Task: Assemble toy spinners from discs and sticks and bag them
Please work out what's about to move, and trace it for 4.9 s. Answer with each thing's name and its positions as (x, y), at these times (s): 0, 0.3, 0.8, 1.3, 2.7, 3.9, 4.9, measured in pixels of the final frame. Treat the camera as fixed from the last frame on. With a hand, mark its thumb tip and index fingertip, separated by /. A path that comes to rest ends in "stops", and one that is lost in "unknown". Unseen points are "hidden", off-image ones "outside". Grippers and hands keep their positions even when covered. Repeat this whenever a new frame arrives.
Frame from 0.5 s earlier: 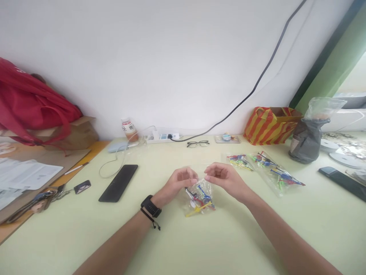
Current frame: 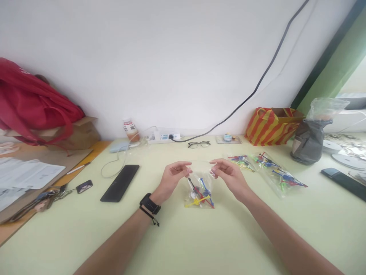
left hand: (191, 170)/(192, 166) (190, 170)/(191, 168) (193, 171)/(190, 164) (191, 170)/(192, 169) (191, 173)/(192, 171) (188, 173)/(189, 172) (196, 176)/(196, 179)
right hand: (212, 169)/(210, 167) (213, 171)/(209, 170) (209, 171)/(208, 166) (210, 172)/(207, 170) (210, 171)/(209, 172) (211, 172)/(209, 173) (210, 176)/(206, 176)

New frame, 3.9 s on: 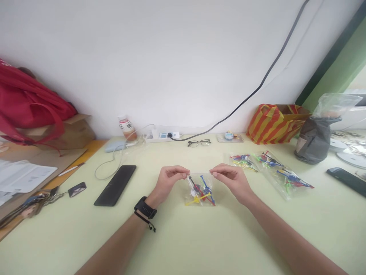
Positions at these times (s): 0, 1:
left hand: (188, 175)/(189, 173) (196, 178)/(197, 181)

